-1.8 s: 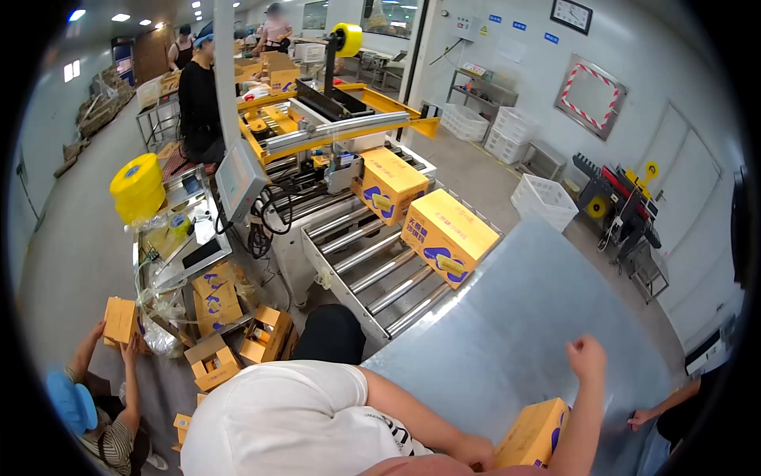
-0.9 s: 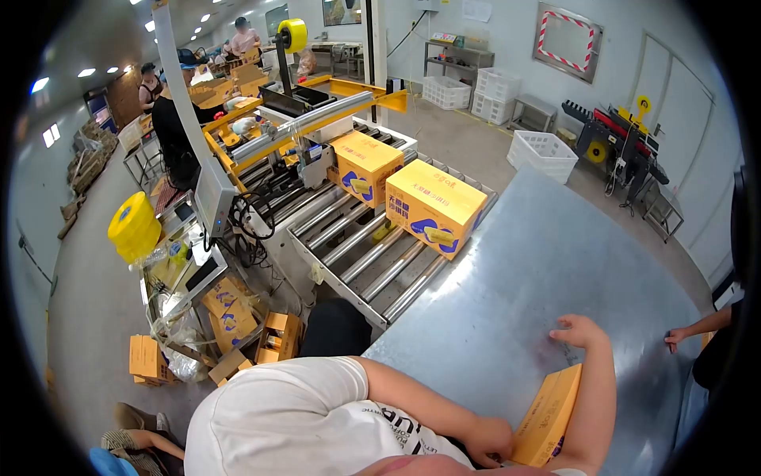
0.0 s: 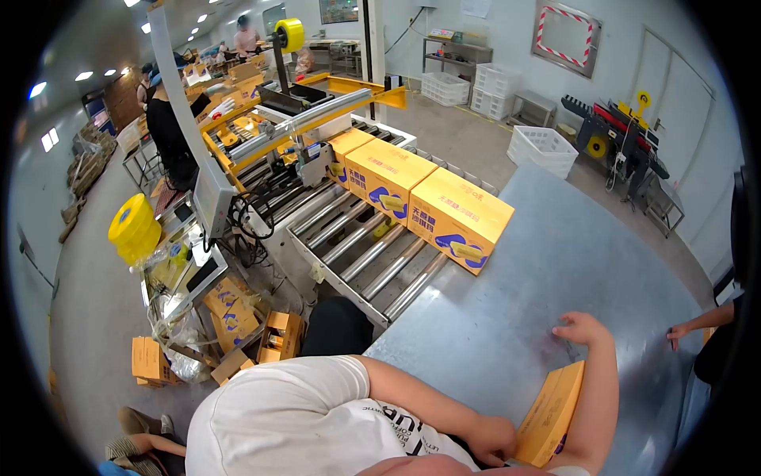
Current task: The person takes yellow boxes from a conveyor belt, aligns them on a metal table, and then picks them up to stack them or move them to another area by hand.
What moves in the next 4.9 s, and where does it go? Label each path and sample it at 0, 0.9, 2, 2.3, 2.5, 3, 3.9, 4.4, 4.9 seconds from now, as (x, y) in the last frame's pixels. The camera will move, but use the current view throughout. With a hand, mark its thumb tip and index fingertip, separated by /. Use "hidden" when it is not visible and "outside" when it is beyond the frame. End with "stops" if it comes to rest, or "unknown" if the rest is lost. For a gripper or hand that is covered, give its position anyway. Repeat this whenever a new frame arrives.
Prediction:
yellow printed carton: (460, 219) (525, 267) (598, 312) (609, 310) stops
yellow printed carton: (388, 177) (388, 177) (496, 239) (521, 256) (533, 261) (550, 293) (625, 325) (656, 350) (656, 350)
yellow printed carton: (346, 151) (346, 151) (346, 151) (346, 151) (346, 151) (346, 151) (526, 251) (566, 297) (633, 339)
left hand: (498, 463)/(496, 458) (507, 251)/(491, 240) (476, 252)/(469, 236) (495, 258)/(471, 231) (500, 263)/(490, 244) (491, 271)/(492, 262) (482, 252)/(462, 229) (526, 341)/(537, 297) (517, 302)/(520, 300)
right hand: (556, 333)/(565, 319) (591, 286)/(601, 277) (622, 300)/(634, 296) (566, 271)/(577, 259) (569, 268)/(587, 258) (550, 292)/(578, 271) (611, 303)/(618, 293) (583, 261)/(600, 253) (605, 333)/(611, 324)

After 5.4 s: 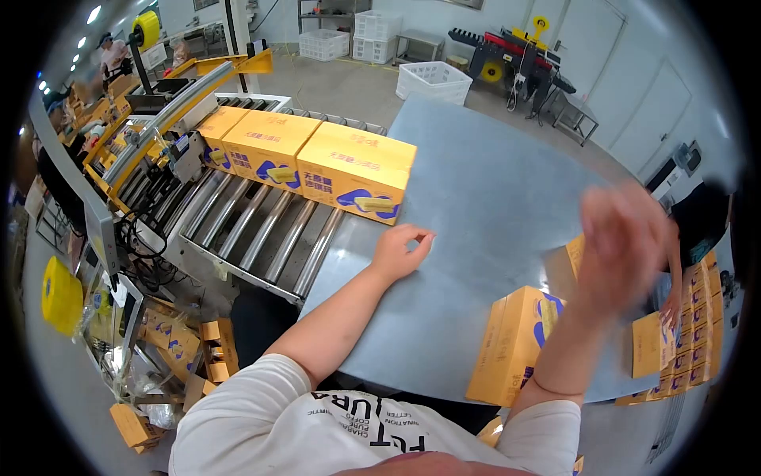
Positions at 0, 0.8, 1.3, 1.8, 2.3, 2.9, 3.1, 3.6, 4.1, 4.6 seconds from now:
yellow printed carton: (357, 171) (357, 171) (357, 171) (357, 171) (536, 210) (671, 315) stops
yellow printed carton: (271, 149) (271, 149) (271, 149) (271, 149) (271, 149) (492, 200) (546, 214) (655, 299) stops
yellow printed carton: (220, 134) (220, 134) (220, 134) (220, 134) (220, 134) (220, 134) (220, 134) (220, 134) (531, 226) (641, 297)
left hand: (429, 239)/(431, 235) (353, 192)/(339, 183) (361, 194)/(353, 188) (454, 250)/(452, 228) (514, 234)/(513, 184) (412, 211)/(433, 156) (451, 237)/(490, 187) (458, 163)/(450, 146) (455, 242)/(456, 218) (444, 154)/(435, 146)

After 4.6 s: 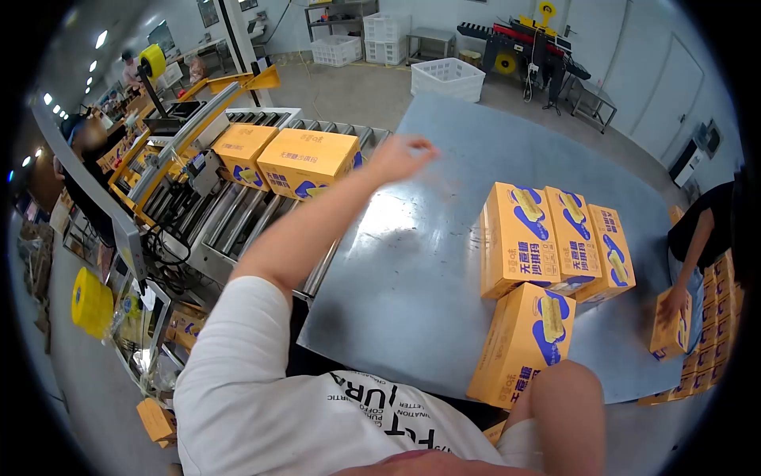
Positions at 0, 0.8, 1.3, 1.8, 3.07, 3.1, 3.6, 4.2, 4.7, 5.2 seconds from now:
yellow printed carton: (246, 154) (299, 163) (359, 198) (493, 231) (565, 243) stops
left hand: (434, 155)/(428, 147) (371, 155)/(368, 140) (328, 174)/(330, 160) (449, 212)/(458, 194) (440, 247)/(441, 248) (440, 248)/(442, 249) (449, 262)/(441, 268) (451, 263)/(441, 274) (430, 231)/(431, 247) (431, 232)/(434, 246)

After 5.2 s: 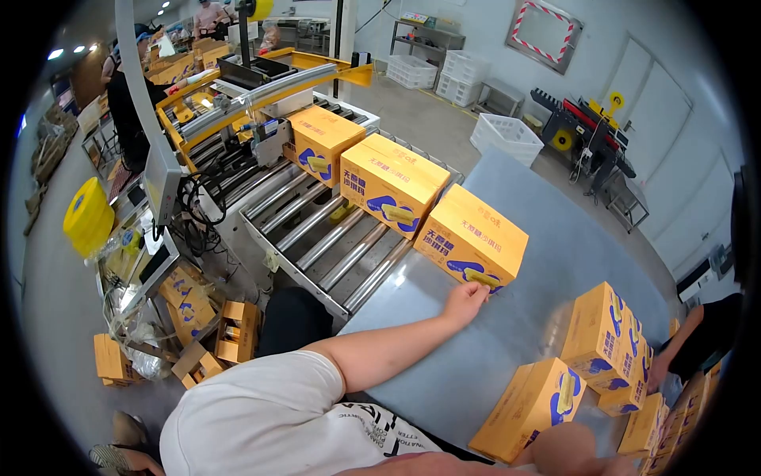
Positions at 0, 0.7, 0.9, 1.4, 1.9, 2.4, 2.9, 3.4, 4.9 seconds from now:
yellow printed carton: (472, 238) (472, 238) (472, 238) (472, 238) (472, 238) (567, 307) (549, 288) (564, 296) (633, 367)
yellow printed carton: (394, 184) (394, 184) (394, 184) (394, 184) (394, 184) (394, 184) (394, 184) (394, 184) (546, 286)

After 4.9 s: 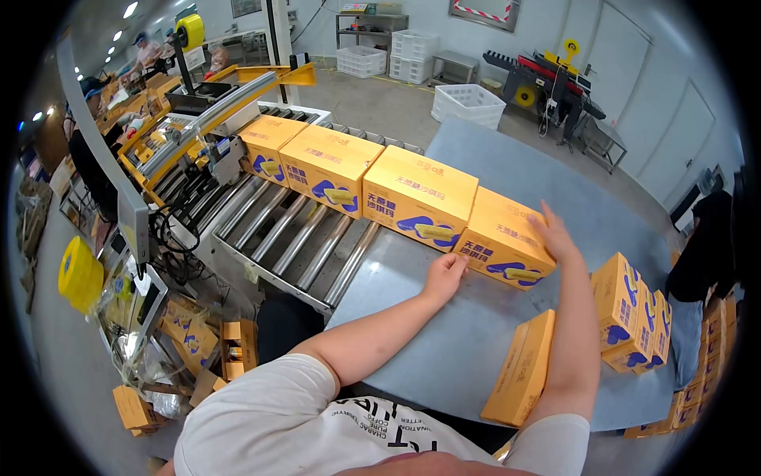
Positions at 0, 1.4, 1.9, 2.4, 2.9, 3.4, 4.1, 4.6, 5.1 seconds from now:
yellow printed carton: (509, 238) (593, 275) (643, 309) stops
yellow printed carton: (420, 198) (420, 198) (512, 245) (532, 231) (540, 222) (576, 260) (622, 296) stops
yellow printed carton: (331, 169) (331, 169) (331, 169) (331, 169) (331, 169) (331, 169) (331, 169) (331, 169) (525, 239)
right hand: (530, 221)/(546, 207) (585, 259)/(592, 241) (512, 261)/(520, 209) (508, 230)/(524, 198) (532, 243)/(552, 204) (552, 246)/(553, 229) (549, 225)/(558, 209) (549, 212)/(547, 216) (504, 254)/(516, 206)

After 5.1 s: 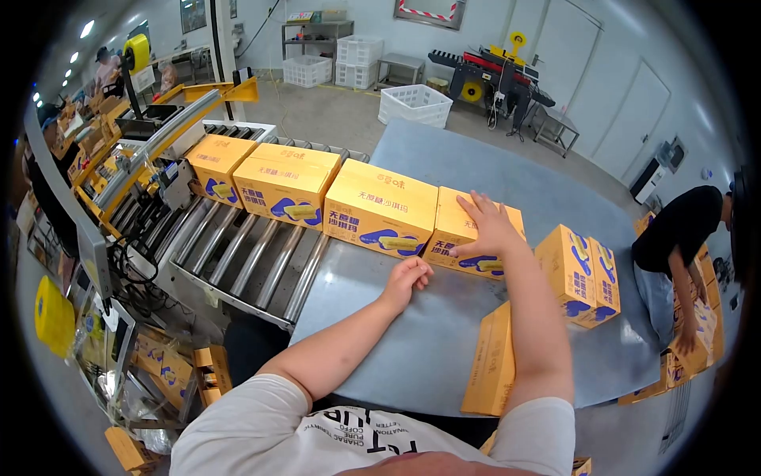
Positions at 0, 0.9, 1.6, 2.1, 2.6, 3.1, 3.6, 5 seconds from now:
yellow printed carton: (476, 233) (471, 228) (553, 256) (604, 306) stops
yellow printed carton: (380, 208) (380, 208) (380, 208) (464, 235) (538, 256) (547, 259) stops
yellow printed carton: (287, 183) (287, 183) (287, 183) (287, 183) (287, 183) (287, 183) (287, 183) (522, 245)
left hand: (423, 266)/(429, 273) (415, 258)/(422, 267) (416, 258)/(423, 266) (406, 252)/(416, 260) (405, 252)/(414, 259) (407, 253)/(416, 261) (413, 255)/(420, 263) (418, 256)/(420, 258)
right hand: (458, 250)/(465, 201) (485, 217)/(502, 199) (540, 253)/(550, 228) (451, 249)/(452, 192) (509, 229)/(525, 205) (468, 188)/(454, 201) (477, 192)/(471, 201) (521, 230)/(538, 199)

